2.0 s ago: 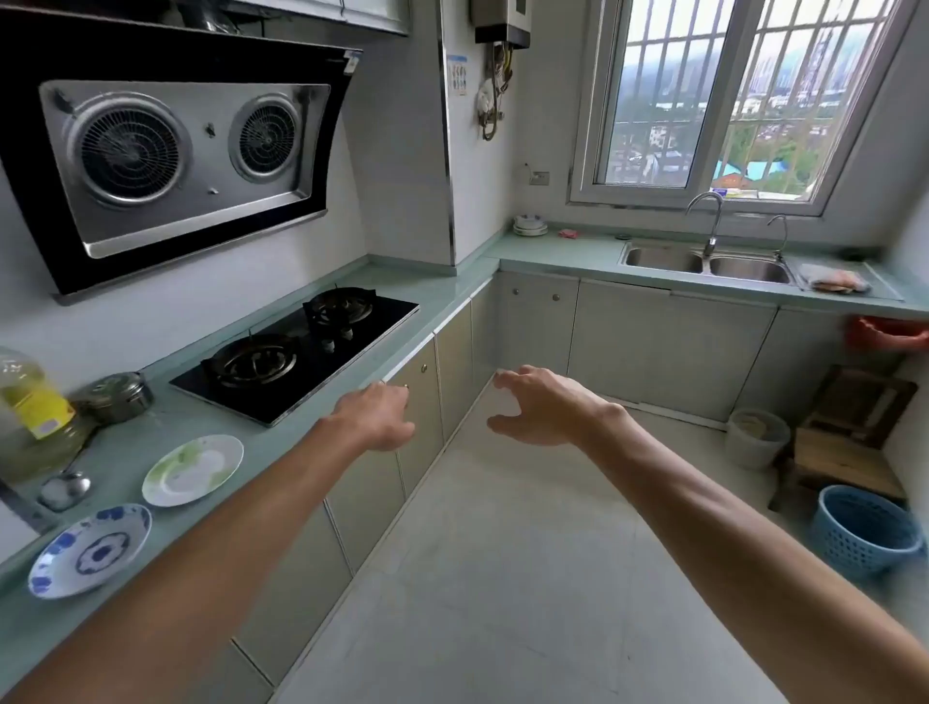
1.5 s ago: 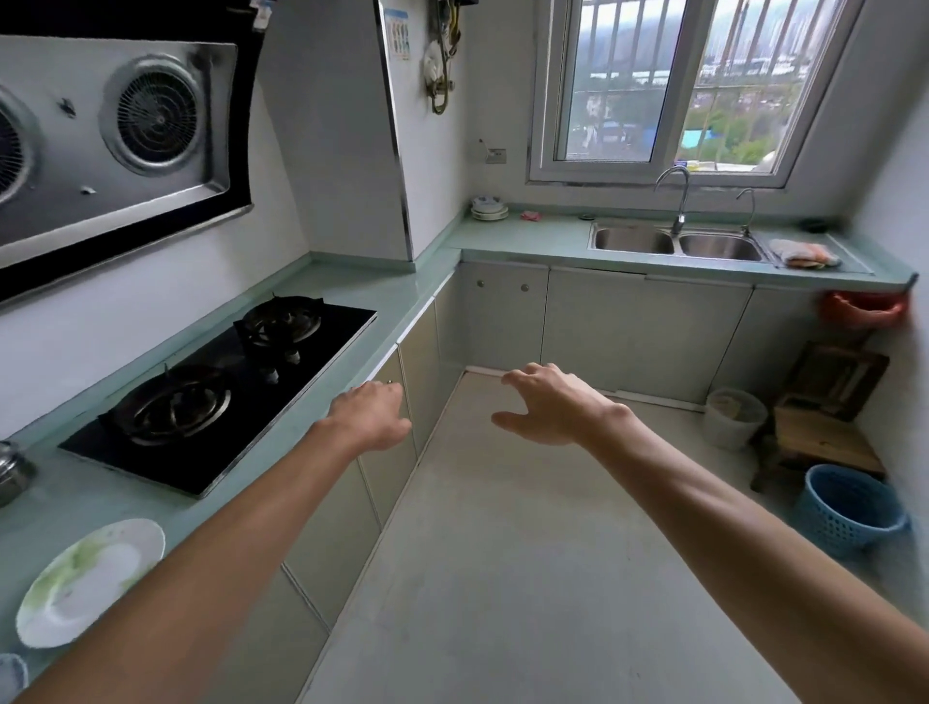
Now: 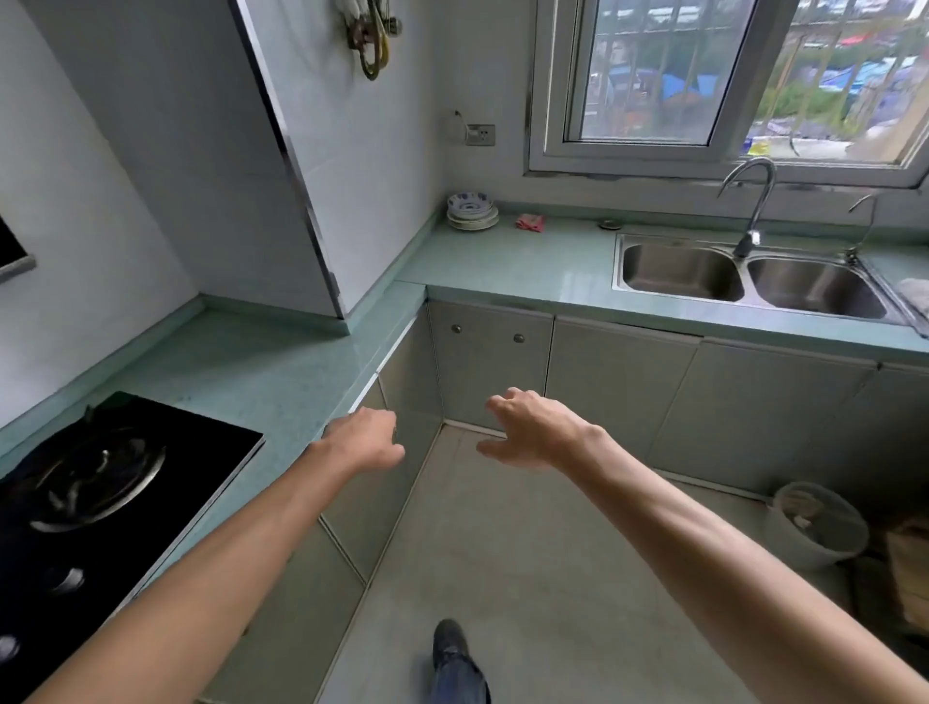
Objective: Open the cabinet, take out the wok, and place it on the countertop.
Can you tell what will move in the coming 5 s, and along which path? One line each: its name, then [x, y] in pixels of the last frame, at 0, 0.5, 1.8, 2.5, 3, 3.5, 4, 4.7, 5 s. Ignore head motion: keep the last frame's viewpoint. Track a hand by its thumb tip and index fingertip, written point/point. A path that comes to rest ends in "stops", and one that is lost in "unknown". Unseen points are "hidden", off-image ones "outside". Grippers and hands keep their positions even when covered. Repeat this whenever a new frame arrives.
beige cabinet door, left-hinged: [363, 508] [363, 508] [363, 508] [357, 484] [363, 503] [381, 510] [369, 543] [361, 589] [361, 589]
beige cabinet door, right-hinged: [412, 389] [412, 389] [412, 389] [417, 379] [445, 374] [450, 368] [464, 354] [463, 384] [463, 384]
left hand: [392, 443]/[386, 430] [375, 351]/[374, 352] [375, 359]/[375, 356] [385, 375]/[389, 375] [433, 406]/[419, 429] [448, 440]/[448, 444] [451, 499]/[439, 512] [416, 479]/[419, 475] [375, 484]/[378, 486]
right hand: [481, 439]/[499, 417] [430, 331]/[445, 324] [400, 345]/[394, 353] [408, 357]/[403, 359] [467, 351]/[470, 350] [508, 343]/[502, 344] [531, 336]/[520, 333] [421, 459]/[426, 466] [396, 460]/[400, 463]

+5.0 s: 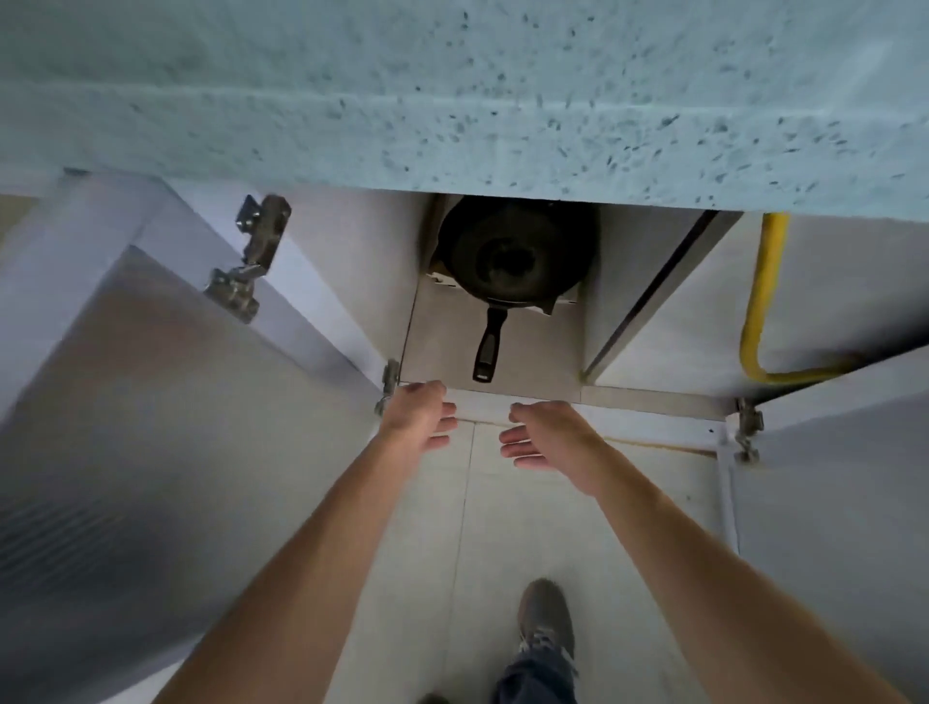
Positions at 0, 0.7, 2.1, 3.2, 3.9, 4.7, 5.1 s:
black wok with long handle: [514, 253] [508, 275] [469, 277] [545, 574] hidden hidden hidden
left hand: [439, 386]/[448, 391] [494, 311]/[492, 322] [461, 319]/[462, 310] [345, 634]/[343, 551] unknown
right hand: [513, 413]/[509, 426] [478, 333]/[473, 334] [488, 399]/[494, 407] outside unknown

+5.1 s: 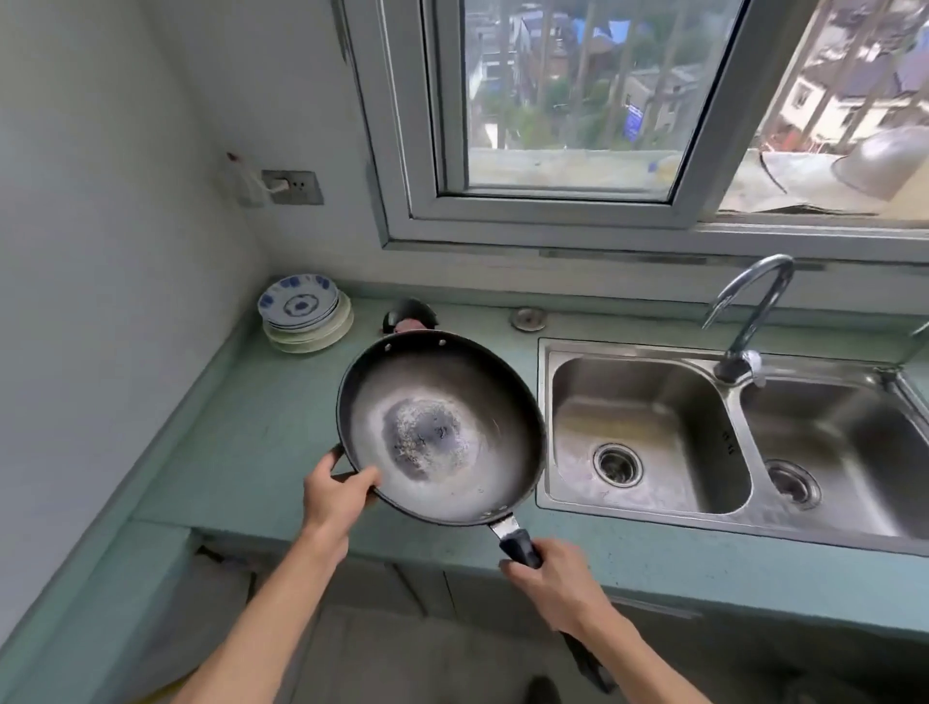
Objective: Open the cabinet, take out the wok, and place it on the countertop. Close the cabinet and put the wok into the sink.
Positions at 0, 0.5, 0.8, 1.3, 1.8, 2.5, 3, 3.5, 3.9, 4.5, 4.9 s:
black wok with long handle: [440, 427] [449, 427] [450, 432] [456, 430] [463, 432] [490, 399] stops
beige cabinet door, right-hinged: [196, 617] [196, 617] [196, 617] [196, 617] [196, 617] [196, 617] [196, 617] [196, 617] [321, 562] [273, 607] [235, 637]
left hand: [378, 477]/[360, 451] [409, 456]/[404, 439] [410, 457]/[406, 439] [415, 454]/[406, 447] [405, 458]/[381, 445] [303, 592]/[304, 579] outside outside outside outside outside
right hand: [507, 566]/[536, 578] [521, 501]/[540, 510] [510, 494]/[540, 507] [495, 496]/[518, 518] [466, 506]/[481, 538] [390, 616]/[380, 614] [361, 632]/[384, 602] [363, 655]/[353, 610] [359, 610]/[362, 599] outside outside

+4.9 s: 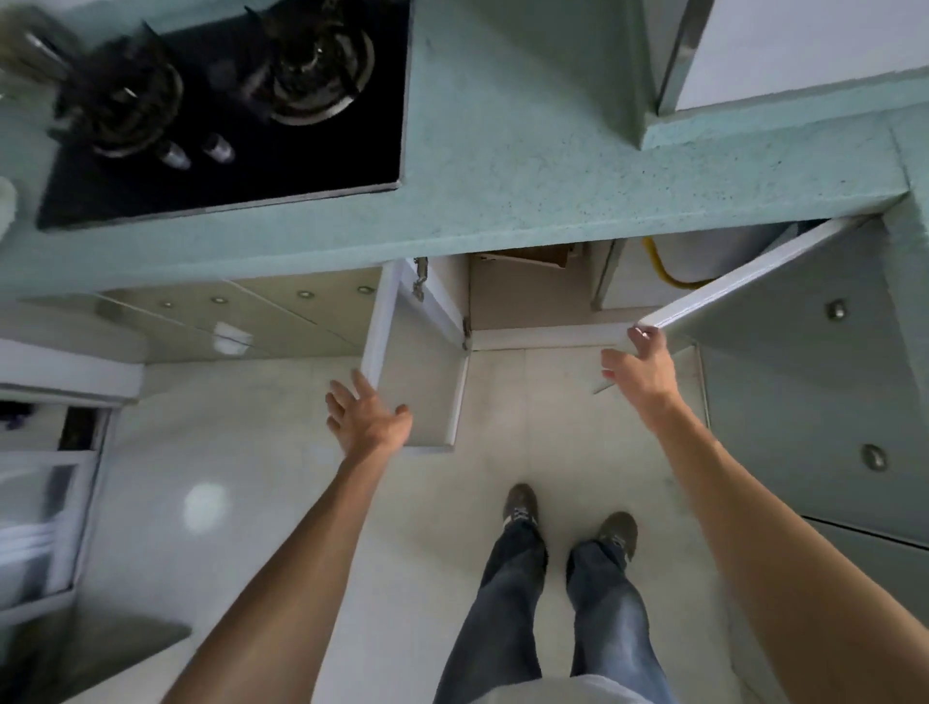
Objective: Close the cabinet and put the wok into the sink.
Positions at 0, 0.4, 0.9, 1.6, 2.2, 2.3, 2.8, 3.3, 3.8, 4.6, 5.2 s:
beige cabinet door, left-hinged: [414, 360] [443, 354] [496, 291] [504, 294] [504, 294] [504, 294] [504, 294] hidden hidden hidden hidden
beige cabinet door, right-hinged: [726, 298] [724, 288] [700, 276] [686, 281] [686, 281] [686, 281] [686, 281] [686, 281] hidden hidden hidden
left hand: [400, 407]/[348, 373] [476, 401]/[458, 405] [576, 298]/[569, 272] [622, 306]/[627, 277] [917, 407]/outside outside outside outside outside outside outside
right hand: [608, 357]/[632, 328] [630, 351]/[632, 339] [625, 289]/[623, 264] [705, 345]/[710, 323] outside outside outside outside outside outside outside

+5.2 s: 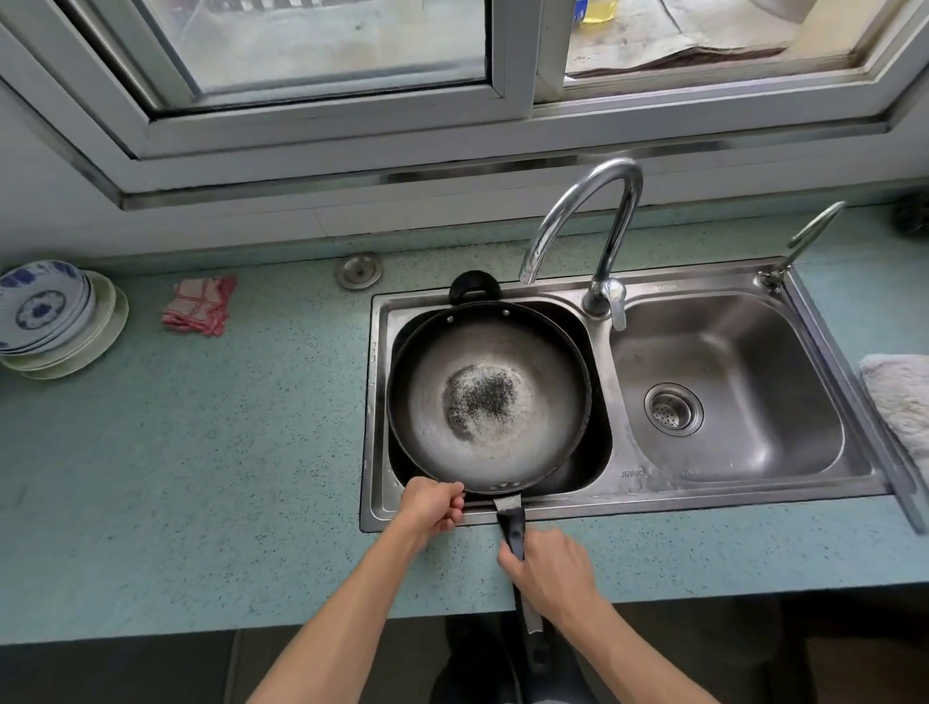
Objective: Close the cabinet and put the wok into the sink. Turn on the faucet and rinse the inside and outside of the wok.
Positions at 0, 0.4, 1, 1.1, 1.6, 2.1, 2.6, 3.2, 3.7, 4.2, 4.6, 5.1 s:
black wok with long handle: [489, 398] [506, 396] [530, 391] [530, 391] [530, 391] [530, 391] [530, 391] [514, 393] [502, 402] [504, 401] [509, 401] [516, 408]
left hand: [459, 489]/[463, 498] [460, 472]/[461, 496] [523, 325]/[507, 308] [529, 301]/[513, 283] [597, 303]/[583, 289] [587, 299]/[577, 288] [552, 323]/[539, 301] [468, 461]/[460, 461] [437, 527]/[440, 507] [437, 521]/[442, 503] [455, 493]/[459, 484] [486, 499]/[470, 487]
right hand: [505, 537]/[524, 556] [498, 522]/[528, 549] [616, 329]/[629, 328] [612, 323]/[619, 326] [626, 317]/[613, 321] [636, 305]/[619, 309] [618, 339]/[610, 331] [583, 433]/[577, 427] [573, 494]/[578, 475] [491, 515]/[515, 530] [498, 517]/[523, 525] [532, 516]/[542, 526]

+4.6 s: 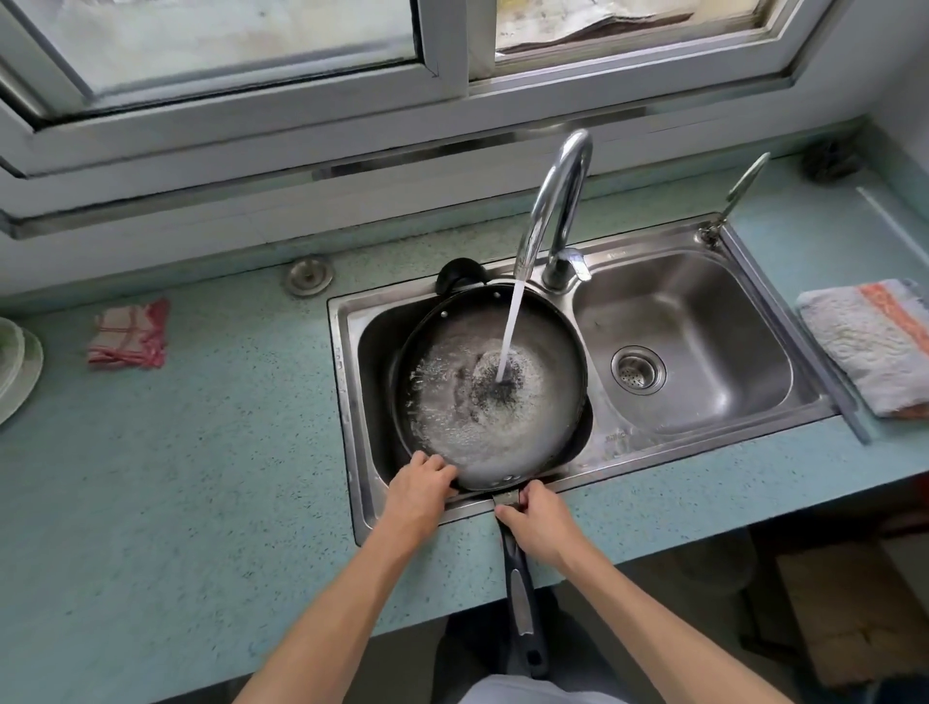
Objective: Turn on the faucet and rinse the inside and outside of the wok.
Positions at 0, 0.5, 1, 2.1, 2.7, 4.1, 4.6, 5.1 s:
black wok with long handle: [491, 386] [501, 391] [502, 390] [476, 371] [511, 357] [506, 362] [466, 370] [454, 372]
left hand: [448, 488]/[451, 477] [483, 488]/[463, 479] [424, 441]/[422, 441] [400, 382]/[399, 354] [426, 427]/[415, 403] [427, 437]/[408, 423] [377, 424]/[360, 414] [369, 419]/[347, 410]
right hand: [497, 503]/[523, 506] [530, 496]/[541, 503] [537, 490]/[551, 497] [506, 472]/[518, 491] [569, 448]/[594, 455] [584, 461]/[608, 457] [541, 466]/[560, 465] [529, 465]/[547, 466]

